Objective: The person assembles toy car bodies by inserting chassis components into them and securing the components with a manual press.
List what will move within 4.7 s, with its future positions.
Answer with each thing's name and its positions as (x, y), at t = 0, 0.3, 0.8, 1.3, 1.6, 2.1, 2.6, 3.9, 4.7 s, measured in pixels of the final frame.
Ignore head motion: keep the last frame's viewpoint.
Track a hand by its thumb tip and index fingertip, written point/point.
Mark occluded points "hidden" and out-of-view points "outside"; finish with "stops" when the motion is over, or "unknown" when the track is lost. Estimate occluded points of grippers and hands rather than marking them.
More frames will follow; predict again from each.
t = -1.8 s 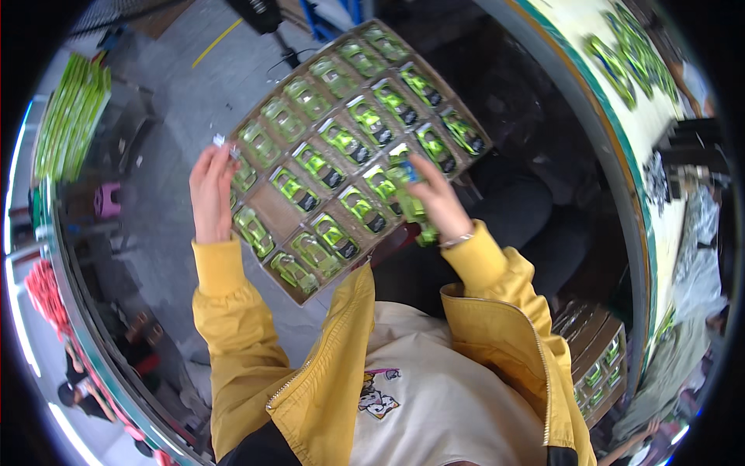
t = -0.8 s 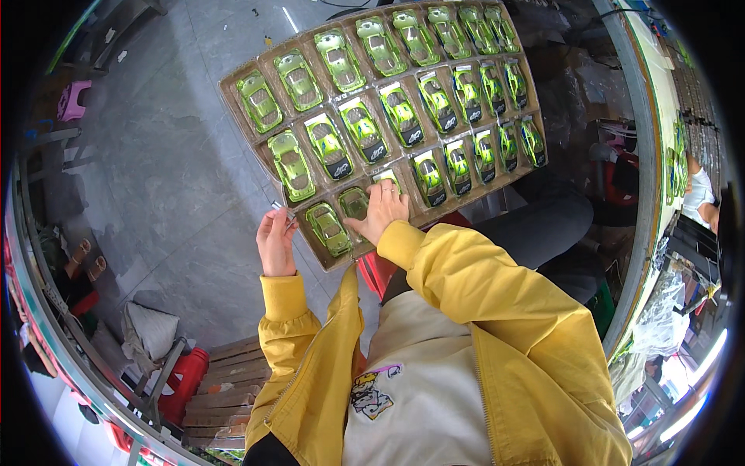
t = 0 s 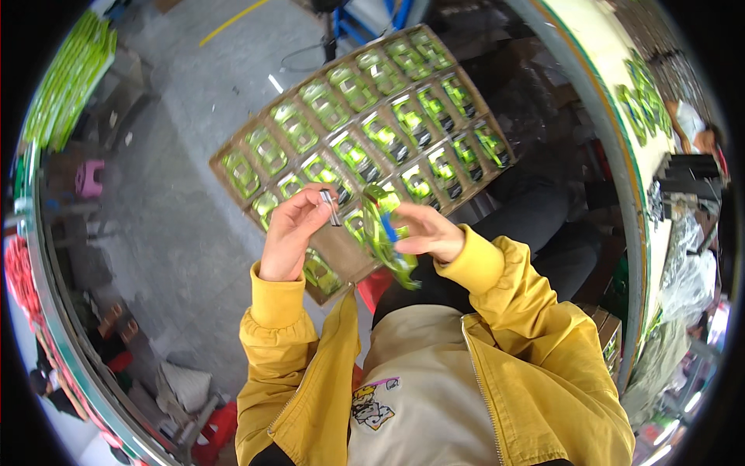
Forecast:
green toy car body: (388, 236) (533, 233) (610, 244) (618, 253) (622, 255) (616, 230) (627, 233) (673, 274) (675, 279)
small silver spoiler piece: (331, 207) (523, 185) (620, 199) (628, 209) (634, 211) (610, 196) hidden hidden hidden
left hand: (329, 206)/(328, 208) (521, 183)/(508, 177) (621, 202)/(616, 192) (629, 214)/(626, 202) (634, 216)/(631, 205) (613, 198)/(609, 182) (631, 213)/(630, 197) (640, 176)/(639, 171) (640, 177)/(638, 171)
right hand: (397, 247)/(376, 206) (557, 221)/(494, 202) (622, 233)/(602, 207) (629, 241)/(612, 216) (631, 244)/(622, 218) (597, 245)/(639, 215) (608, 243)/(643, 223) (676, 275)/(685, 265) (677, 279)/(687, 269)

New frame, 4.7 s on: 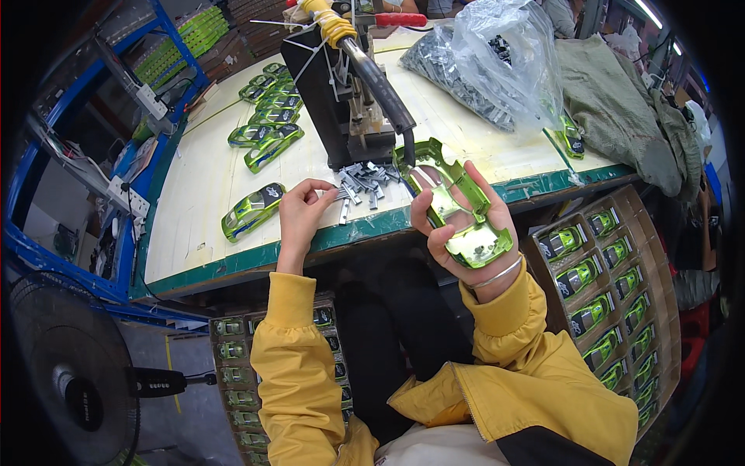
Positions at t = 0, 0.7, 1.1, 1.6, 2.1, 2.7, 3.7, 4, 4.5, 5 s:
green toy car body: (452, 204) (459, 200) (444, 206) (441, 206) (439, 208) (445, 204) (449, 202) (449, 202) (433, 241) (324, 416)
small silver spoiler piece: (340, 193) (331, 185) (320, 179) (323, 180) (321, 180) (321, 181) (306, 173) (301, 172) (296, 184) outside
left hand: (335, 193)/(330, 191) (332, 190)/(329, 186) (322, 182)/(324, 178) (323, 183)/(319, 174) (323, 183)/(321, 177) (324, 185)/(322, 178) (318, 185)/(313, 182) (310, 183)/(308, 179) (289, 181)/(290, 177) outside/(226, 465)
right hand: (468, 166)/(440, 163) (473, 162)/(444, 162) (458, 166)/(424, 170) (457, 167)/(424, 167) (455, 167)/(422, 169) (460, 164)/(427, 164) (463, 164)/(431, 162) (462, 165)/(432, 163) (437, 205)/(399, 210) (314, 427)/(295, 413)

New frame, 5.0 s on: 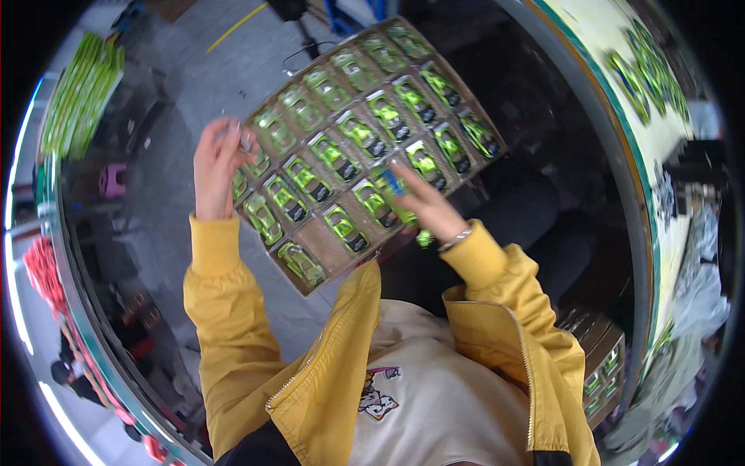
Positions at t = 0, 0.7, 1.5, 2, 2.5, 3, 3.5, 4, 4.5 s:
green toy car body: (402, 200) (325, 236) (333, 239) (333, 239) hidden hidden hidden hidden hidden
green toy car body: (302, 264) (302, 264) (302, 251) (297, 250) (496, 232) (614, 248) (624, 253) (620, 249) (620, 246)
small silver spoiler piece: (243, 136) (261, 258) (257, 269) (253, 225) (487, 165) (621, 195) (634, 210) (624, 204) (621, 204)
left hand: (240, 125)/(244, 118) (255, 255)/(256, 256) (251, 264)/(253, 258) (248, 225)/(250, 218) (483, 165)/(471, 159) (618, 201)/(612, 189) (631, 214)/(627, 201) (623, 209)/(619, 196) (618, 206)/(615, 194)
right hand: (402, 202)/(396, 166) (312, 268)/(305, 239) (303, 269)/(306, 261) (306, 242)/(296, 232) (517, 213)/(494, 187) (599, 265)/(600, 217) (603, 274)/(617, 230) (597, 272)/(615, 233) (592, 267)/(616, 231)

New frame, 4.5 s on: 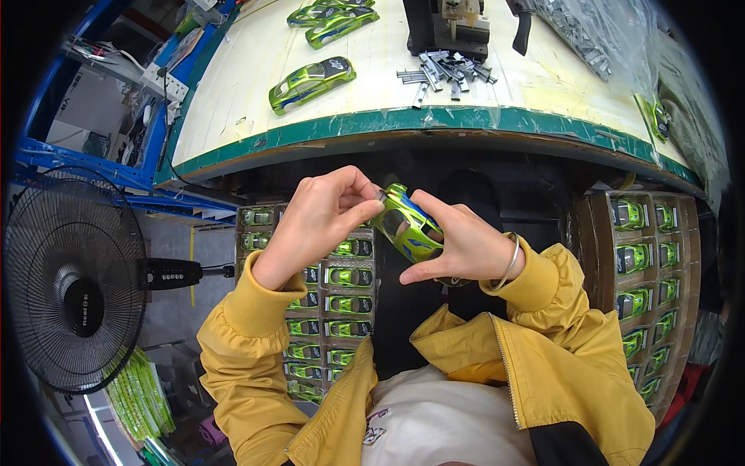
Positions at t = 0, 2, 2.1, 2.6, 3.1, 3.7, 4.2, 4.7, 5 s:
green toy car body: (414, 228) (518, 164) (524, 149) (539, 112) (555, 112) (549, 109) (544, 108) (547, 108) (550, 110)
left hand: (377, 206)/(367, 201) (399, 69)/(397, 61) (402, 73)/(400, 68) (400, 77)/(395, 71) (389, 81)/(396, 70) (383, 90)/(401, 78) (381, 89)/(398, 77) (390, 87)/(402, 78) (390, 90)/(402, 79)
right hand: (404, 283)/(409, 213) (539, 140)/(504, 121) (543, 124)/(520, 107) (558, 90)/(542, 70) (570, 88)/(556, 68) (564, 85)/(544, 61) (558, 83)/(538, 55) (562, 81)/(542, 56) (565, 83)/(547, 59)

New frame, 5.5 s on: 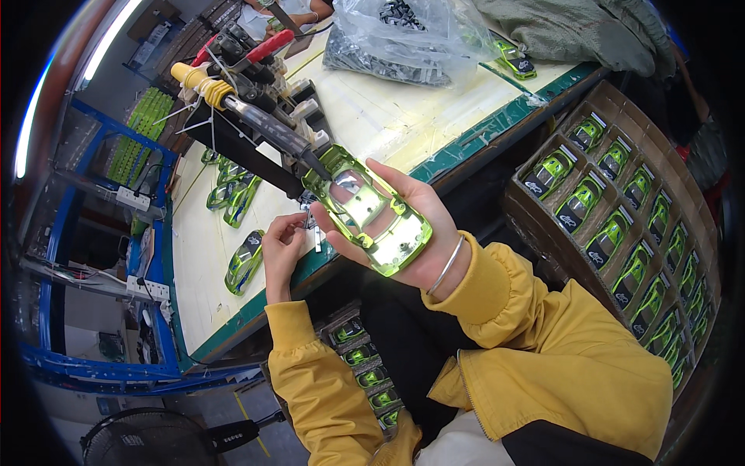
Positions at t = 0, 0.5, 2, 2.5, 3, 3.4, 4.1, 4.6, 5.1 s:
green toy car body: (367, 211) (356, 220) (358, 219) (355, 221) (362, 290) (376, 443) outside outside outside
small silver spoiler piece: (307, 221) (307, 214) (297, 215) (298, 214) (234, 298) outside outside hidden hidden
left hand: (302, 232)/(306, 218) (303, 225)/(303, 217) (292, 222)/(291, 219) (293, 221)/(292, 218) (236, 309)/(233, 303) outside outside outside (442, 459)/(438, 460)
right hand: (375, 165)/(337, 170) (363, 175)/(328, 184) (376, 167)/(333, 185) (376, 165)/(330, 181) (375, 242)/(343, 259) (383, 438)/(369, 427) outside outside/(397, 465) outside

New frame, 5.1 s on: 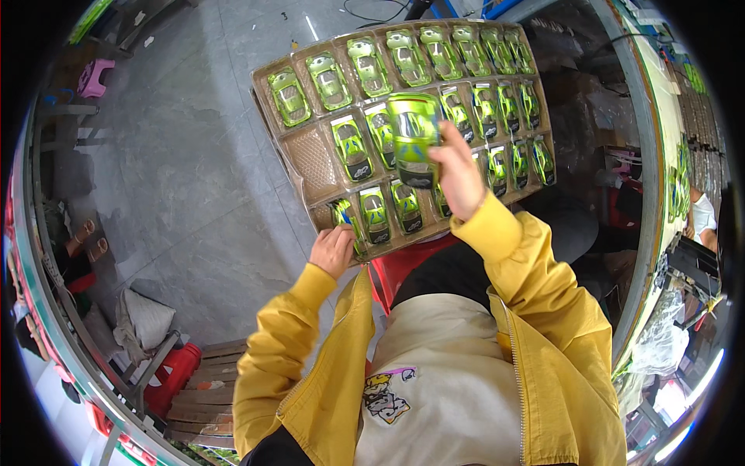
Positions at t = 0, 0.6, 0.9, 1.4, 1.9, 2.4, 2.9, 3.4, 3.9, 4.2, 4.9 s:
green toy car body: (346, 221) (329, 223) (385, 241) (385, 241) (385, 241) (385, 241) hidden hidden hidden hidden hidden
green toy car body: (416, 140) (496, 244) (522, 255) (595, 261) (614, 274) (612, 273) (615, 275) (653, 332) (666, 341) (667, 346) (668, 350)
small silver spoiler piece: hidden hidden (379, 209) (590, 233) (609, 244) (606, 242) hidden hidden hidden hidden hidden
small silver spoiler piece: hidden hidden hidden hidden hidden hidden hidden (655, 249) (662, 235) stops
left hand: (349, 239)/(349, 235) (350, 237)/(352, 230) (389, 216)/(387, 211) (589, 235)/(583, 231) (610, 244)/(606, 239) (606, 243)/(602, 239) (610, 245)/(611, 231) (657, 245)/(660, 244) (661, 233)/(661, 232) stops
right hand: (429, 152)/(420, 127) (511, 231)/(481, 207) (501, 265)/(501, 216) (560, 272)/(587, 238) (588, 277)/(607, 253) (585, 275)/(610, 252) (590, 268)/(624, 258) (645, 323)/(654, 310) (657, 332)/(669, 324) (660, 337)/(670, 330) (662, 338)/(674, 331)

